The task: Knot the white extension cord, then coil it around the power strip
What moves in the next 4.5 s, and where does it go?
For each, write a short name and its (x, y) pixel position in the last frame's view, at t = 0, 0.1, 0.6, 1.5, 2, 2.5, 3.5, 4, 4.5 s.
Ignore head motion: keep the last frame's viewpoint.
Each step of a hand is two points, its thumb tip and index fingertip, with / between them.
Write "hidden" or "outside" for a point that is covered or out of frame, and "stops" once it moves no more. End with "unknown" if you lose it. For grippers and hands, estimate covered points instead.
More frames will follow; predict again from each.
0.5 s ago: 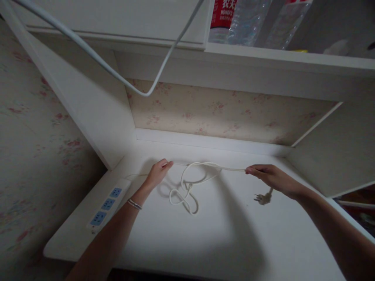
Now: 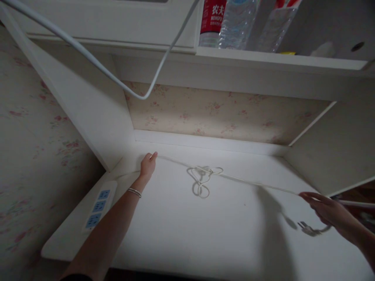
white extension cord with power strip: (200, 176) (203, 178) (205, 172) (184, 167) (185, 168) (186, 168) (208, 173) (221, 179) (211, 176)
left hand: (156, 153)/(154, 161) (160, 152)/(159, 160) (197, 164)/(200, 166) (167, 186)/(169, 187) (163, 183)/(167, 181) (170, 187)/(165, 175) (159, 178)/(157, 187) (158, 167)/(156, 173) (154, 166)/(155, 168)

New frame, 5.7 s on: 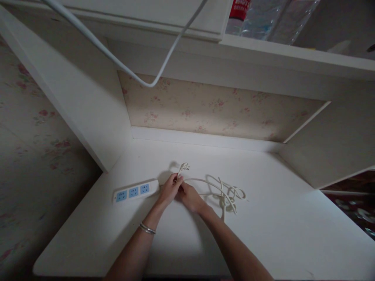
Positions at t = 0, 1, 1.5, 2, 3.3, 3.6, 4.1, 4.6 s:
white extension cord with power strip: (221, 190) (199, 175) (190, 170) (206, 175) (238, 186) (229, 197) (197, 207) (183, 195)
left hand: (180, 176)/(181, 176) (184, 190)/(184, 181) (180, 183)/(182, 182) (179, 182)/(179, 186) (176, 173)/(172, 181) (170, 169)/(170, 177) (173, 175)/(177, 173) (177, 173)/(180, 177)
right hand: (178, 187)/(174, 182) (205, 164)/(204, 164) (195, 167)/(191, 164) unknown

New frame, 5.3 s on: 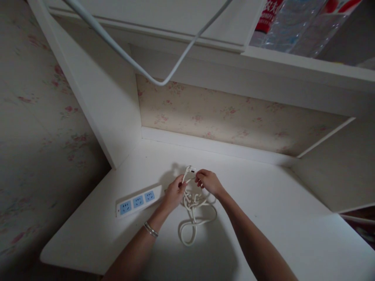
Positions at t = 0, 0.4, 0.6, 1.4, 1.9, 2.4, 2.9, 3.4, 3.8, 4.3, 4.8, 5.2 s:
white extension cord with power strip: (190, 203) (189, 202) (189, 204) (189, 203) (189, 207) (228, 201) (216, 213) (193, 206) (187, 201) (189, 198) (190, 194) (191, 198)
left hand: (186, 183)/(186, 177) (185, 181)/(185, 174) (185, 181)/(185, 174) (186, 184)/(188, 179) (191, 188)/(190, 191) (184, 182)/(183, 186) (185, 180)/(186, 181) (182, 187)/(187, 183) (182, 184)/(186, 187) (184, 180)/(186, 184) (187, 181)/(188, 176) (187, 182)/(191, 186)
right hand: (198, 176)/(193, 180) (191, 182)/(188, 182) (190, 186)/(190, 188) (190, 180)/(186, 176) (202, 186)/(203, 192) (265, 203)/(268, 208) (244, 248)/(234, 240) (188, 192)/(192, 199) (184, 180)/(182, 183) (194, 184)/(189, 186) (191, 181)/(186, 175) (189, 187)/(188, 184)

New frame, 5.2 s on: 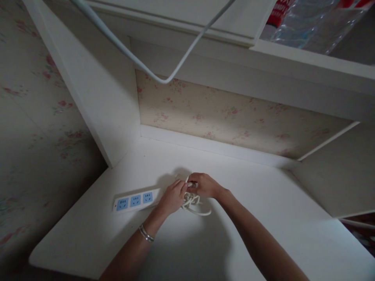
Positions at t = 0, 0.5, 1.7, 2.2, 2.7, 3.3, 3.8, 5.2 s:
white extension cord with power strip: (190, 200) (193, 196) (201, 182) (186, 169) (176, 163) stops
left hand: (187, 184)/(190, 188) (188, 183)/(188, 190) (170, 200)/(173, 185) (149, 192)/(142, 189) (158, 168)/(148, 167) (168, 184)/(165, 190) (197, 199)/(190, 207) (196, 200)/(192, 208)
right hand: (188, 189)/(188, 186) (197, 185)/(198, 188) (221, 177)/(220, 179) (203, 173)/(199, 174) (195, 194)/(194, 192) (195, 203)/(196, 213) stops

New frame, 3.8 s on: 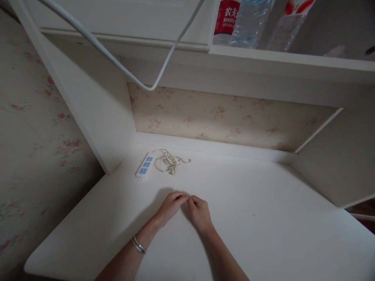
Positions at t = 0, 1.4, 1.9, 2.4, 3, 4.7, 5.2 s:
white extension cord with power strip: (168, 162) (168, 162) (168, 162) (168, 162) (168, 162) hidden (173, 171)
left hand: (189, 196)/(182, 205) (188, 197)/(185, 206) (187, 197)/(184, 205) (188, 198)/(185, 206) (188, 198)/(184, 205) (178, 189)/(174, 199) (180, 196)/(178, 195)

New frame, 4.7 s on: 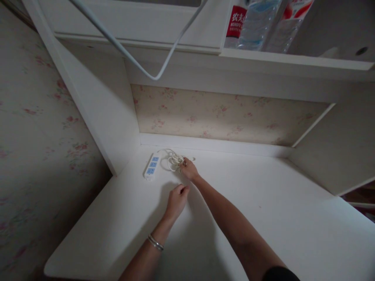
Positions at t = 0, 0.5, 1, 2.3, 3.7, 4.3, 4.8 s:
white extension cord with power strip: hidden (181, 169) (198, 184) (199, 182) (194, 182) stops
left hand: (188, 186)/(185, 195) (191, 191)/(189, 191) (199, 208)/(198, 188) (195, 195)/(193, 194) (192, 190)/(192, 198) (193, 189)/(194, 194) (197, 198)/(196, 188)

